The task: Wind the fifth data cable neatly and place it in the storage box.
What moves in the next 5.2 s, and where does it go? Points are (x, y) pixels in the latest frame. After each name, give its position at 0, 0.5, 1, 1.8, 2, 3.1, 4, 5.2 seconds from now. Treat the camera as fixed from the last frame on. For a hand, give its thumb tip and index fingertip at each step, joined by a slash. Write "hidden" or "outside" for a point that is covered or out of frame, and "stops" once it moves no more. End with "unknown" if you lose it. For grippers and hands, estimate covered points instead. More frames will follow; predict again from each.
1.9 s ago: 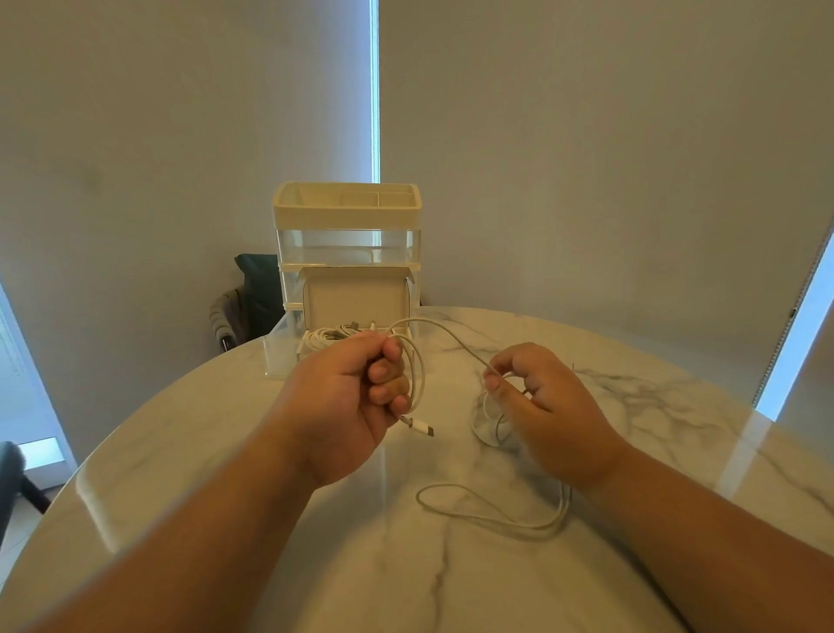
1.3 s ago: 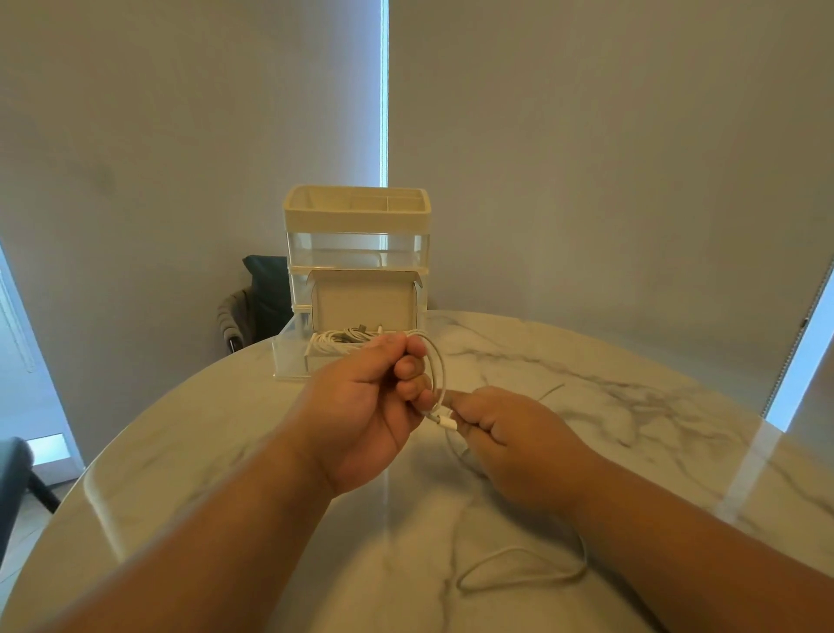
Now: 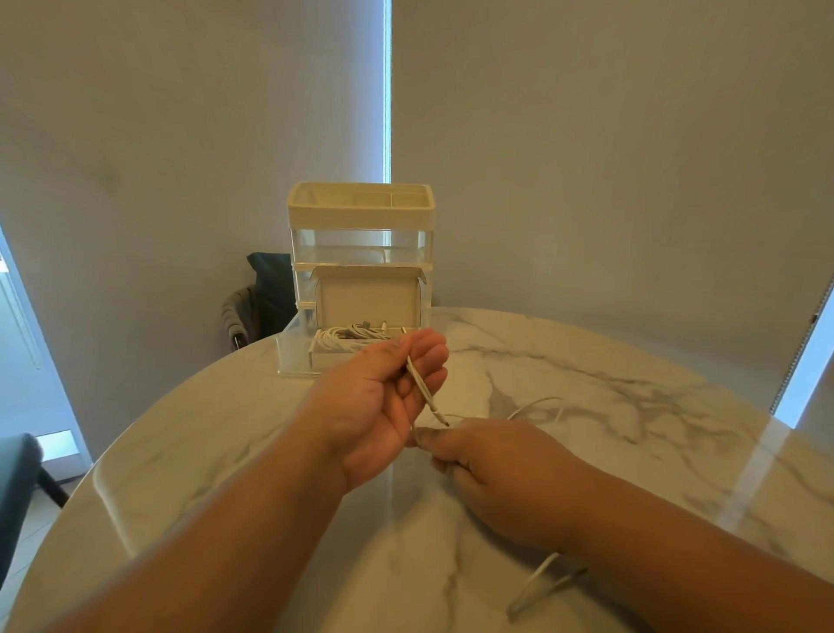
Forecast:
white data cable: (422, 388) (411, 398) (439, 428) (459, 438) (472, 449) (439, 404) (476, 417) (475, 397)
left hand: (410, 337)/(437, 334) (412, 358)/(422, 354) (452, 403)/(455, 428) (452, 445)/(463, 452) (459, 441)/(472, 456) (415, 378)/(431, 410) (433, 395)/(434, 424) (443, 399)/(447, 436)
right hand: (434, 449)/(396, 427) (442, 422)/(432, 424) (445, 421)/(432, 422) (453, 426)/(441, 430) (464, 420)/(458, 428) (532, 357)/(524, 369) (566, 350)/(540, 348) (509, 372)/(506, 358)

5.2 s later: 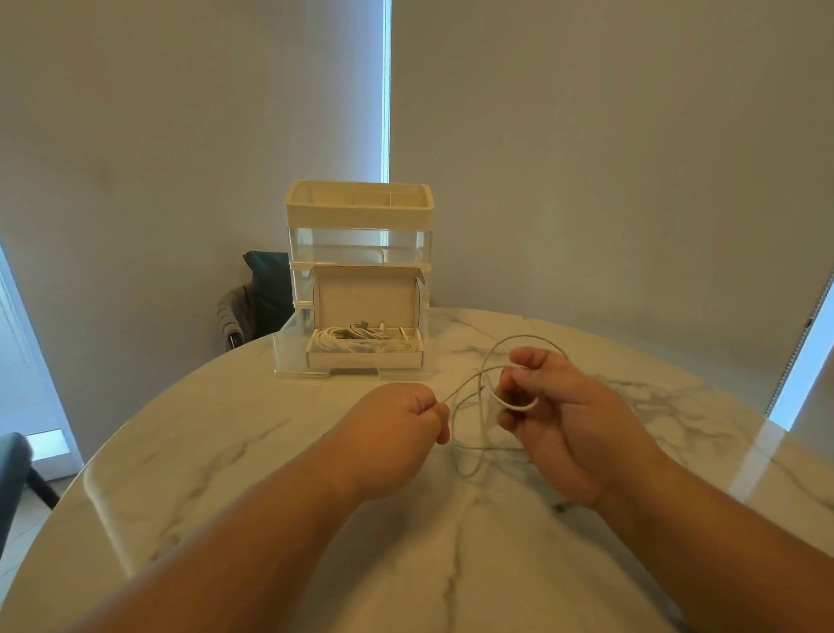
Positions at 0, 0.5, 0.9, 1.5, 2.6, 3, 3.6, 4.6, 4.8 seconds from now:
white data cable: (476, 398) (474, 398) (500, 385) (440, 371) (380, 400) (418, 371) (467, 410) (428, 413) (422, 423)
left hand: (442, 400)/(447, 437) (443, 396)/(447, 432) (458, 403)/(464, 441) (406, 328)/(417, 343) (372, 352)/(381, 350) (432, 369)/(439, 363) (472, 435)/(479, 441) (415, 377)/(423, 401) (413, 401)/(420, 406)
right hand: (510, 373)/(507, 359) (515, 346)/(514, 337) (526, 343)/(507, 330) (518, 358)/(498, 371) (416, 451)/(429, 466) (441, 413)/(446, 429) (468, 393)/(464, 410) (511, 496)/(537, 504) (561, 380)/(565, 440)

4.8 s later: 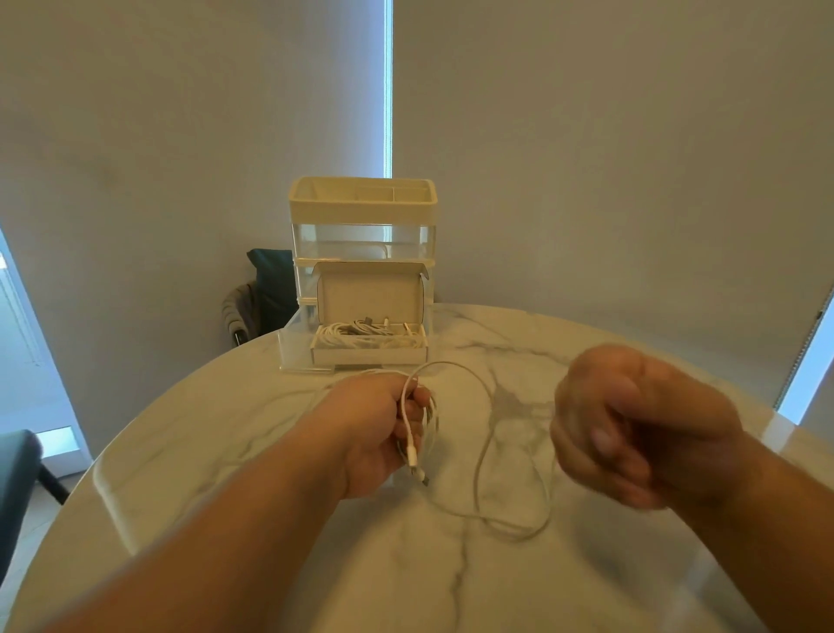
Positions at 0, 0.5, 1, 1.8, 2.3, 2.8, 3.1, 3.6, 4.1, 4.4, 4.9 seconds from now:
white data cable: (427, 418) (443, 418) (489, 414) (454, 408) (441, 419) (421, 392) (430, 391) (459, 401) (463, 401) (491, 416) (445, 374)
left hand: (418, 396)/(425, 401) (433, 391)/(439, 402) (491, 431)/(486, 472) (435, 367)/(439, 386) (446, 358)/(462, 373) (415, 345)/(442, 350) (423, 349)/(450, 361) (461, 366)/(485, 394) (479, 380)/(502, 400) (480, 372)/(493, 390) (418, 328)/(426, 342)
right hand: (568, 372)/(572, 433) (409, 539)/(413, 526) (537, 301)/(512, 300) (475, 384)/(459, 374) (455, 397)/(438, 424) (445, 415)/(435, 390) (466, 417)/(445, 384) (450, 424)/(449, 366) (461, 416)/(446, 384) (497, 389)/(460, 346) (485, 418)/(473, 425)

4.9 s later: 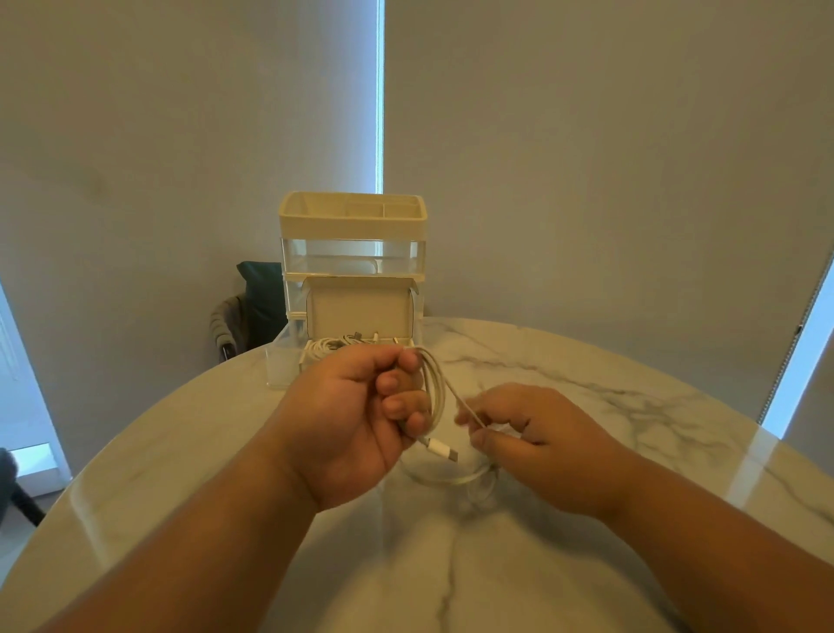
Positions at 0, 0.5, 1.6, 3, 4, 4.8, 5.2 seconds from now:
white data cable: (434, 392) (394, 379) (376, 399) (484, 449) (490, 454) (387, 387) (403, 403)
left hand: (407, 347)/(414, 361) (375, 323)/(401, 321) (371, 349)/(386, 352) (488, 447)/(506, 482) (488, 418)/(501, 444) (369, 350)/(385, 356) (385, 360)/(399, 363)
right hand: (475, 436)/(462, 443) (445, 451)/(434, 455) (440, 428)/(428, 429) (491, 426)/(474, 436) (487, 422)/(473, 451) (647, 315)/(630, 329) (474, 424)/(463, 420)

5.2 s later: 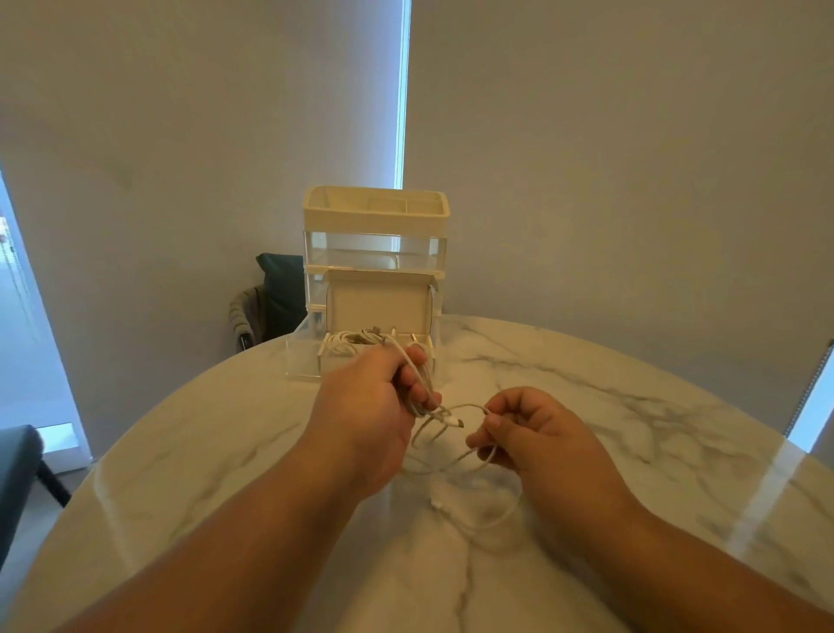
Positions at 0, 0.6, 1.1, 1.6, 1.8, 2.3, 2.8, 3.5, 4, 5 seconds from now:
white data cable: (424, 398) (416, 390) (425, 408) (411, 399) (407, 400) (423, 417) (431, 437) (454, 419) (471, 434) (395, 384)
left hand: (406, 355)/(421, 359) (378, 341)/(397, 349) (403, 372)/(419, 364) (392, 362)/(399, 360) (383, 363)/(397, 366) (419, 351)/(436, 383) (412, 342)/(426, 390) (451, 377)/(464, 424) (483, 378)/(514, 397) (376, 346)/(399, 346)
right hand: (493, 422)/(483, 418) (509, 454)/(501, 458) (494, 418)/(477, 375) (491, 410)/(462, 419) (538, 380)/(504, 373) (515, 411)/(527, 400) (521, 387)/(516, 399) (517, 378)/(492, 375) (502, 385)/(490, 394) (438, 443)/(415, 447)

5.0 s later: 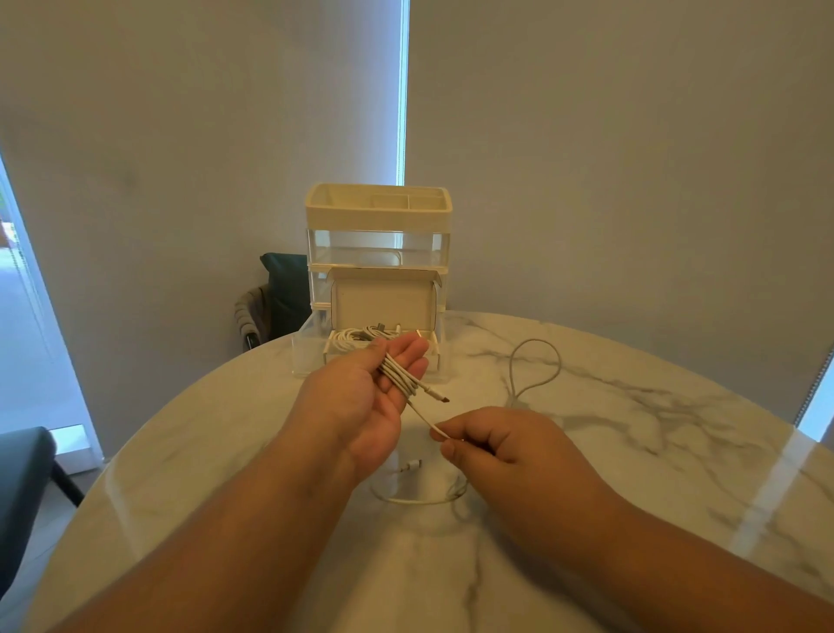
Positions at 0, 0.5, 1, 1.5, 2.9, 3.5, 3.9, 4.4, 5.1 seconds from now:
white data cable: (401, 378) (437, 397) (460, 441) (481, 461) (443, 395) (477, 448) (482, 424) (434, 396) (454, 386)
left hand: (382, 341)/(405, 341) (445, 358)/(460, 367) (478, 425)/(485, 446) (492, 464)/(510, 461) (431, 378)/(451, 409) (471, 429)/(473, 459) (464, 348)/(461, 403) (416, 344)/(435, 379) (440, 337)/(468, 343)
right hand: (445, 437)/(422, 440) (457, 443)/(436, 443) (479, 435)/(457, 435) (488, 429)/(473, 430) (548, 390)/(535, 385) (536, 379)/(488, 371) (471, 432)/(489, 444) (531, 369)/(496, 364) (461, 423)/(444, 442)

